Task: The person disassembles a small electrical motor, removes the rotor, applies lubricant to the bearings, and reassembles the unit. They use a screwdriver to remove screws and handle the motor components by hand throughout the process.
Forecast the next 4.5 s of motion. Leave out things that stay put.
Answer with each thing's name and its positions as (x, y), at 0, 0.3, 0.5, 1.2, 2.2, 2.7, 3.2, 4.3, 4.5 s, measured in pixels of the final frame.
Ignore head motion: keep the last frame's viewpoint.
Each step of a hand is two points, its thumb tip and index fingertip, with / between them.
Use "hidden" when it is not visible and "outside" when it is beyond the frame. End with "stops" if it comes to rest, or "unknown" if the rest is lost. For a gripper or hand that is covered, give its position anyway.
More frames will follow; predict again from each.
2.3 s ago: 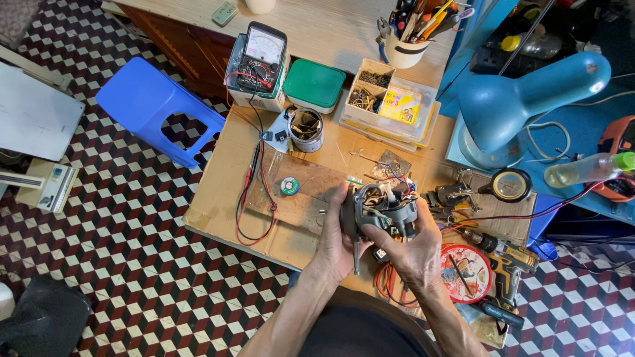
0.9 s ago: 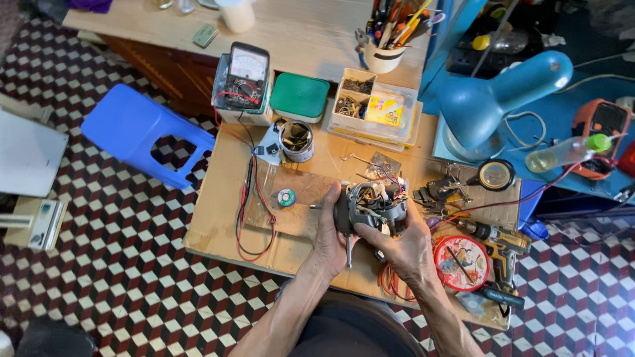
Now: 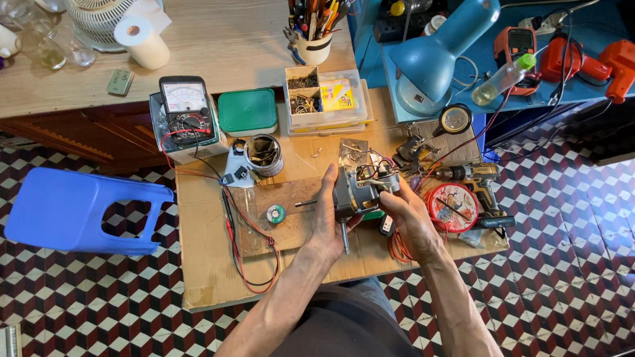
small grey electric fan motor: (360, 192) (359, 193) (360, 197) (357, 196) (351, 193) (354, 192) (353, 194) (351, 190) (346, 189)
left hand: (329, 169)/(349, 180) (326, 177)/(346, 181) (327, 180)/(344, 183) (317, 179)/(353, 178) (319, 178)/(346, 177) (325, 176)/(343, 178) (322, 185)/(337, 172) (315, 180)/(337, 164) (306, 171)/(344, 167)
right hand: (385, 195)/(375, 175) (366, 210)/(370, 183) (361, 216)/(371, 177) (354, 221)/(374, 182) (351, 213)/(369, 171) (351, 216)/(387, 158) (349, 222)/(382, 162) (341, 224)/(393, 152) (339, 220)/(396, 151)

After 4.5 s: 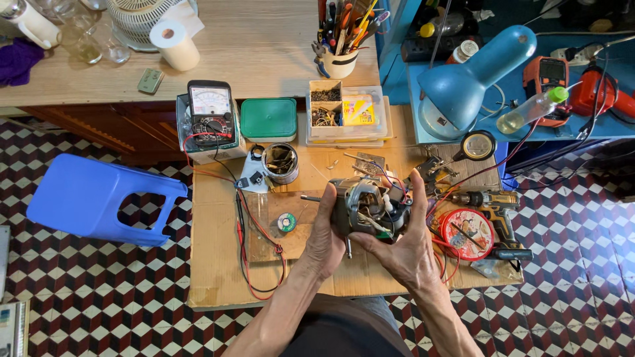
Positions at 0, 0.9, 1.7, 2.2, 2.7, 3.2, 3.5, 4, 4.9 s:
small grey electric fan motor: (365, 208) (364, 205) (368, 203) (371, 204) (370, 204) (377, 208) (378, 213) (377, 206) (378, 197)
left hand: (327, 187)/(365, 185) (336, 181)/(366, 189) (341, 178)/(370, 183) (344, 180)/(366, 187) (346, 180)/(362, 195) (349, 184)/(368, 194) (356, 187)/(374, 193) (368, 185)/(369, 191) (367, 175)/(366, 178)
right hand: (355, 239)/(421, 174) (357, 233)/(403, 166) (361, 224)/(411, 164) (365, 227)/(408, 166) (367, 229)/(414, 168) (378, 236)/(414, 175) (416, 191)/(406, 183) (404, 184)/(395, 188) (396, 182)/(398, 182)

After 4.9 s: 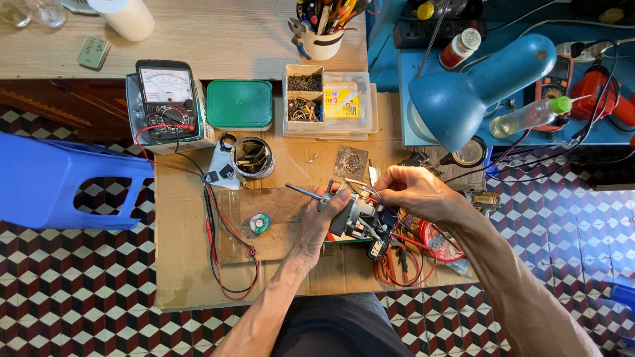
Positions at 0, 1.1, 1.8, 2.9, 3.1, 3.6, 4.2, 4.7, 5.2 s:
small grey electric fan motor: (355, 214) (352, 217) (354, 207) (358, 227) (357, 226) (358, 230) (361, 229) (359, 231) (357, 233)
left hand: (344, 195)/(344, 190) (336, 199)/(334, 187) (327, 181)/(354, 192) (334, 199)/(358, 209) (333, 199)/(357, 209) (335, 204)/(355, 213) (338, 204)/(363, 216) (330, 203)/(361, 213) (339, 212)/(358, 220)
right hand: (376, 198)/(378, 197) (375, 193)/(374, 192) (356, 241)/(377, 186) (360, 260)/(375, 198) (360, 256)/(375, 199) (358, 259)/(373, 203) (358, 257)/(373, 208) (357, 268)/(380, 195) (361, 279)/(399, 197)

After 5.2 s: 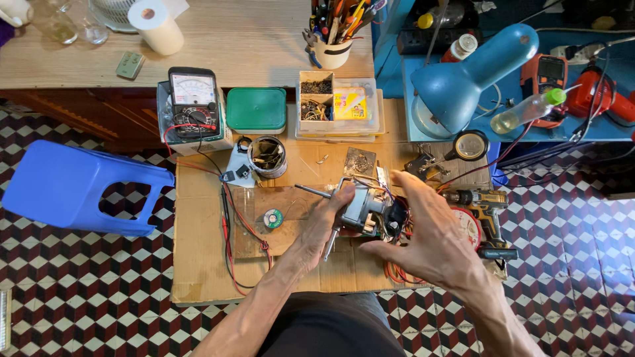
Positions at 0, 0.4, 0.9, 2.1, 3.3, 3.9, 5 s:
small grey electric fan motor: (365, 210) (366, 211) (367, 208) (366, 206) (359, 213) (354, 213) (351, 210)
left hand: (348, 188)/(366, 202) (356, 197)/(367, 203) (351, 200)/(360, 202) (351, 201)/(359, 174) (356, 232)/(355, 198) (375, 239)/(336, 186) (371, 231)/(332, 189)
right hand: (370, 249)/(403, 173) (357, 236)/(374, 179) (358, 233)/(383, 179) (357, 232)/(383, 179) (383, 227)/(401, 201) (389, 231)/(395, 214) (377, 224)/(384, 216)

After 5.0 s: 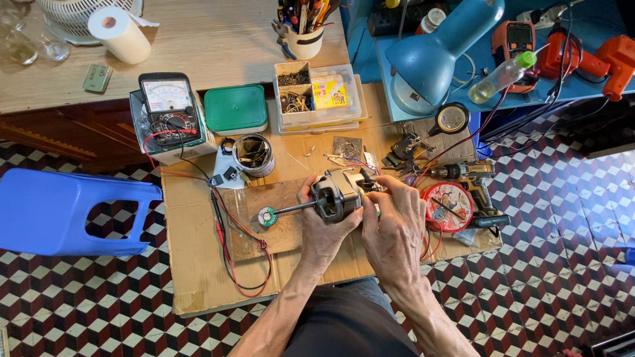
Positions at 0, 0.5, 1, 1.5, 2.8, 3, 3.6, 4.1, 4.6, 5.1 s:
left hand: (362, 213)/(319, 178) (354, 207)/(318, 178) (345, 210)/(332, 190) (331, 207)/(329, 191) (359, 202)/(336, 197) (354, 201)/(334, 198) (313, 207)/(310, 210) (300, 214)/(302, 212) (286, 213)/(288, 210) (307, 212)/(302, 195)
right hand: (366, 204)/(372, 196) (356, 212)/(357, 199) (367, 224)/(366, 209) (393, 198)/(390, 187) (382, 188)/(368, 192) (381, 185)/(368, 188) (365, 183)/(362, 195) (373, 183)/(366, 186) (380, 188)/(373, 197) (371, 196)/(379, 182)

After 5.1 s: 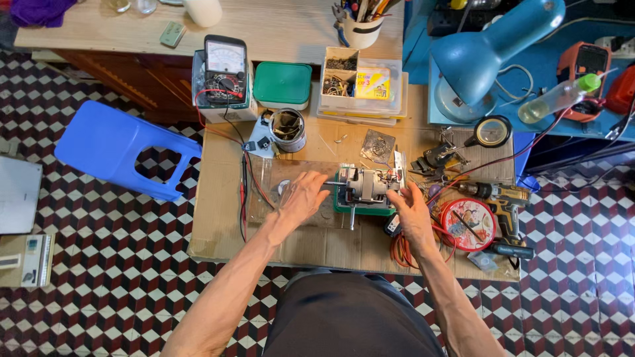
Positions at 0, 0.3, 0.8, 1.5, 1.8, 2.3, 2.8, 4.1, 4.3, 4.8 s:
left hand: (326, 193)/(325, 176) (324, 193)/(323, 178) (325, 193)/(325, 181) (323, 189)/(321, 186) (321, 192)/(318, 184) (321, 193)/(316, 186) (323, 190)/(321, 188) (322, 192)/(317, 189) (324, 192)/(319, 188) (323, 187)/(322, 190)
right hand: (392, 193)/(406, 183) (353, 195)/(407, 176) (346, 186)/(393, 178) (345, 187)/(389, 178) (346, 186)/(390, 178) (346, 186)/(389, 177) (346, 186)/(389, 179) (343, 186)/(386, 176) stops

